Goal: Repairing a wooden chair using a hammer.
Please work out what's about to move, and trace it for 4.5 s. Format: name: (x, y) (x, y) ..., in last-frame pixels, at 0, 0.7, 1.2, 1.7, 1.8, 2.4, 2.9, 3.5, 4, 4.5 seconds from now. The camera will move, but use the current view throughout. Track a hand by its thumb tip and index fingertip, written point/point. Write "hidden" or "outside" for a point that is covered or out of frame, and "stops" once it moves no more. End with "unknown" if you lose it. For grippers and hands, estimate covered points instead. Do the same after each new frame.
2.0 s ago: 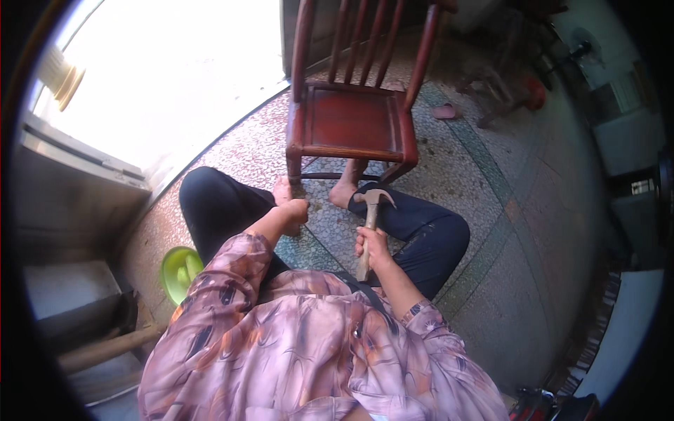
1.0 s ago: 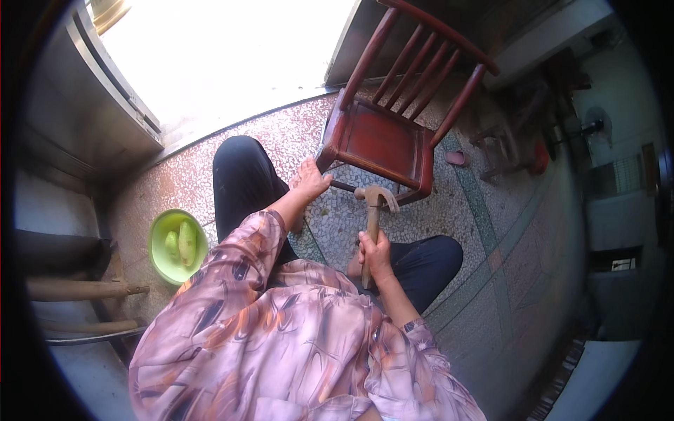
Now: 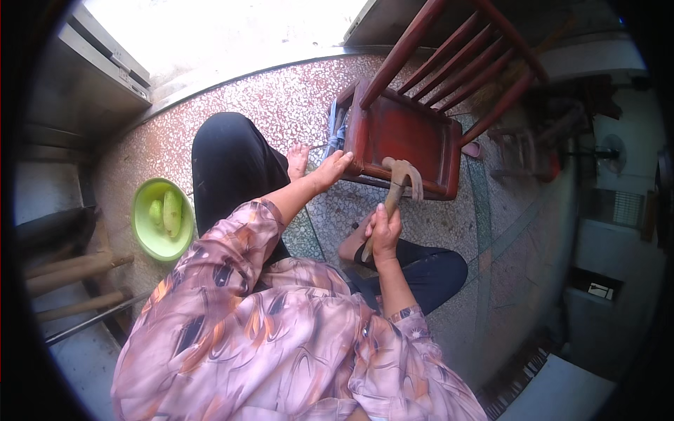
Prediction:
red wooden chair: (406, 126) (411, 134) (409, 134) (410, 134) (408, 134) (406, 133) (396, 128) (415, 134) (409, 136) (389, 140)
claw hammer with wooden handle: (392, 198) (380, 209) (389, 205) (400, 210) (404, 213) (423, 214) (451, 241) (457, 232) stops
left hand: (349, 154)/(345, 162) (353, 162)/(347, 169) (352, 162)/(347, 168) (352, 162)/(347, 167) (352, 161)/(348, 165) (348, 166)/(347, 162) (318, 171)/(319, 160) (455, 8)/outside (418, 12)/(409, 11) (348, 24)/(357, 23)
right hand: (379, 205)/(377, 210) (373, 220)/(380, 217) (377, 220)/(383, 218) (384, 222)/(388, 224) (387, 225)/(390, 226) (409, 224)/(408, 223) (465, 233)/(456, 237) (451, 227)/(447, 235) stops

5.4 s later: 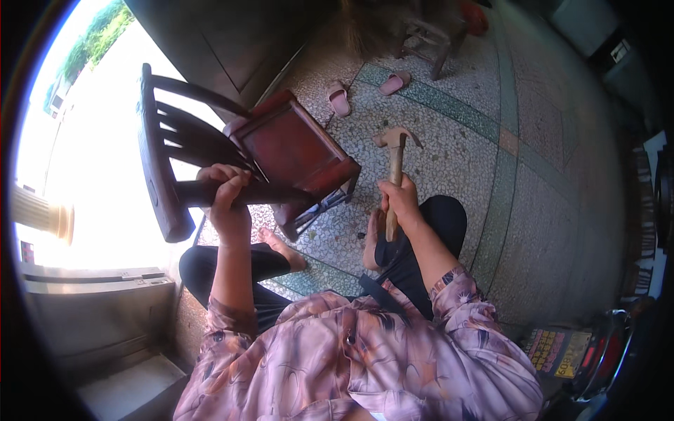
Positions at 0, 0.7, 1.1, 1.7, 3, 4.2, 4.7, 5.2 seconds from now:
red wooden chair: (276, 153) (296, 168) (289, 185) (294, 179) (277, 178) (251, 171) (251, 163) (243, 180)
claw hammer with wooden handle: (396, 171) (407, 168) (394, 118) (365, 116) (371, 122) (348, 173) (337, 164) (333, 166)
left hand: (231, 182)/(222, 179) (357, 235)/(355, 220) (364, 256)/(357, 246) (381, 241)/(371, 232) (342, 255)/(341, 234) (220, 277)/(212, 263) (219, 277)/(210, 271) (221, 273)/(209, 269)
right hand: (381, 182)/(387, 183) (391, 178)/(398, 180) (381, 134)/(390, 131) (358, 131)/(362, 124) (359, 133)/(365, 131) (337, 186)/(347, 188) (326, 177)/(342, 172) (326, 179)/(339, 170)

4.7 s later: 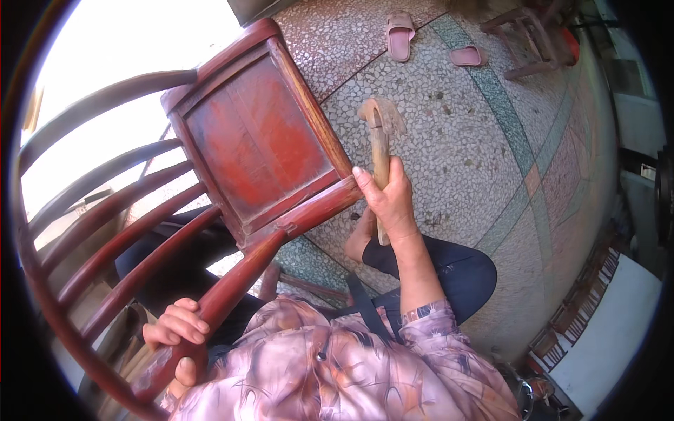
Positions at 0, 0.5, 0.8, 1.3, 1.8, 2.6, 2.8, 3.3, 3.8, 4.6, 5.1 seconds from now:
red wooden chair: (247, 153) (196, 168) (186, 178) (210, 163) (230, 153) (229, 168) (229, 173) (222, 182) (174, 193) (177, 211) (239, 184)
claw hammer with wooden handle: (380, 156) (372, 153) (398, 144) (374, 158) (385, 149) (392, 152) (388, 149) (378, 143) (402, 130) (406, 29) (457, 140)
left hand: (193, 365)/(171, 338) (194, 362)/(170, 338) (198, 366)/(172, 340) (195, 362)/(171, 340) (193, 364)/(172, 337) (192, 362)/(173, 336) (190, 360)/(172, 334) (193, 358)/(174, 334) (191, 352)/(170, 333) (203, 331)/(183, 321) (314, 270)/(325, 258)
right hand: (357, 170)/(380, 167) (355, 171)/(376, 162) (375, 160)/(393, 156) (357, 173)/(370, 159) (367, 164)/(381, 157) (370, 158)/(380, 152) (366, 157)/(377, 151) (366, 163)/(379, 151) (397, 159)/(408, 144) (377, 54)/(390, 37) (438, 145)/(442, 146)

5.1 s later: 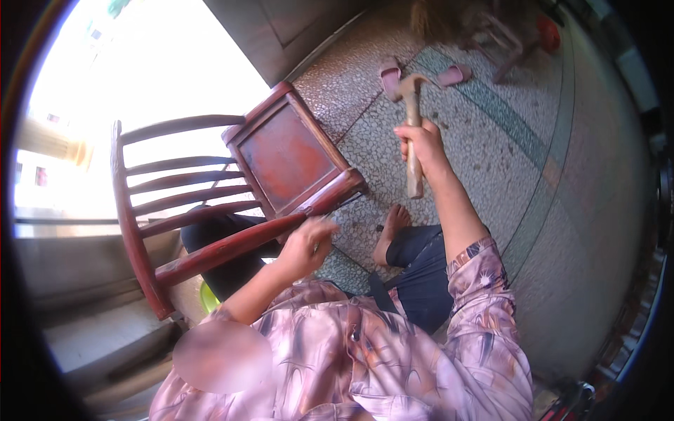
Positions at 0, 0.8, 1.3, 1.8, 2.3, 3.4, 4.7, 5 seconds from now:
red wooden chair: (272, 171) (279, 161) (279, 162) (279, 167) (279, 167) (343, 121) (356, 122) (363, 117)
claw hammer with wooden handle: (413, 121) (414, 114) (412, 117) (421, 119) (502, 148) (452, 266) (510, 229) (514, 264)
left hand: (327, 240)/(334, 227) (336, 177)/(338, 167) (340, 189)/(341, 165) (359, 220)/(370, 197) (229, 273)/(220, 246) (326, 44)/(330, 31) (447, 152)/(454, 123) (430, 265)/(447, 255)
right hand: (399, 127)/(405, 129) (400, 117)/(401, 122) (402, 124)/(404, 127) (406, 119)/(407, 125) (488, 153)/(494, 147) (447, 263)/(452, 268) (513, 221)/(510, 220) (515, 254)/(515, 248)

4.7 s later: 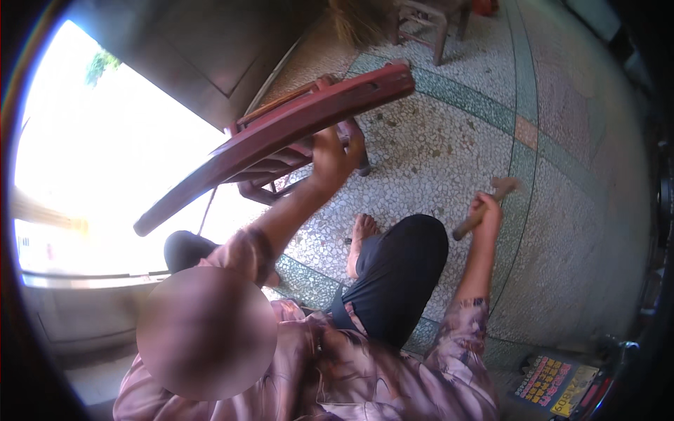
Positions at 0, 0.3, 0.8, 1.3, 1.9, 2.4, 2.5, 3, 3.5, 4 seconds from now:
claw hammer with wooden handle: (485, 206) (471, 237) (346, 275) (349, 302) (354, 280) (410, 181) (403, 182) (398, 188) (395, 189) (387, 187)
left hand: (359, 140)/(350, 109) (358, 257)/(366, 241) (316, 289)/(319, 277) (328, 309)/(341, 306) (332, 265)/(334, 260) (344, 170)/(344, 163) (350, 156)/(348, 149) (351, 133)/(351, 130) (357, 132)/(355, 127) (358, 134)/(359, 130)
right hand: (485, 196)/(482, 196) (465, 224)/(466, 218) (337, 267)/(336, 261) (344, 290)/(335, 290) (349, 264)/(345, 268) (386, 193)/(396, 192) (384, 187)/(392, 187) (382, 196)/(390, 193) (379, 195)/(387, 190) (372, 192)/(380, 188)

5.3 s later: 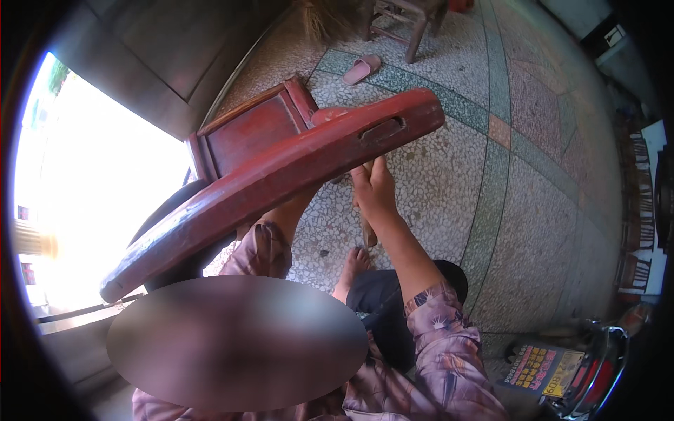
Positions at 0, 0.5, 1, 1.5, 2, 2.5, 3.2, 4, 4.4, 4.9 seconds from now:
red wooden chair: (269, 168) (272, 170) (273, 167) (271, 170) (274, 171) (273, 171) (268, 173) (240, 172) stops
claw hammer with wooden handle: (365, 179) (385, 170) (371, 169) (374, 172) (382, 169) (375, 172) (368, 169) (359, 161) (366, 164) (361, 165)
left hand: (320, 156)/(322, 148) (319, 145)/(321, 136) (324, 146)/(326, 136) (317, 154)/(319, 144) (322, 144)/(324, 134) (319, 149)/(324, 139) (321, 147)/(328, 137) (190, 254)/(162, 195) (194, 256)/(166, 228) (193, 254)/(165, 227)
right hand: (351, 164)/(359, 167) (364, 159)/(369, 160) (358, 167)/(373, 160) (353, 168)/(367, 162) (357, 168)/(373, 151) (355, 170)/(369, 158) (354, 171)/(370, 157) (350, 166)/(364, 165) (357, 160)/(366, 165) (349, 168)/(363, 170)

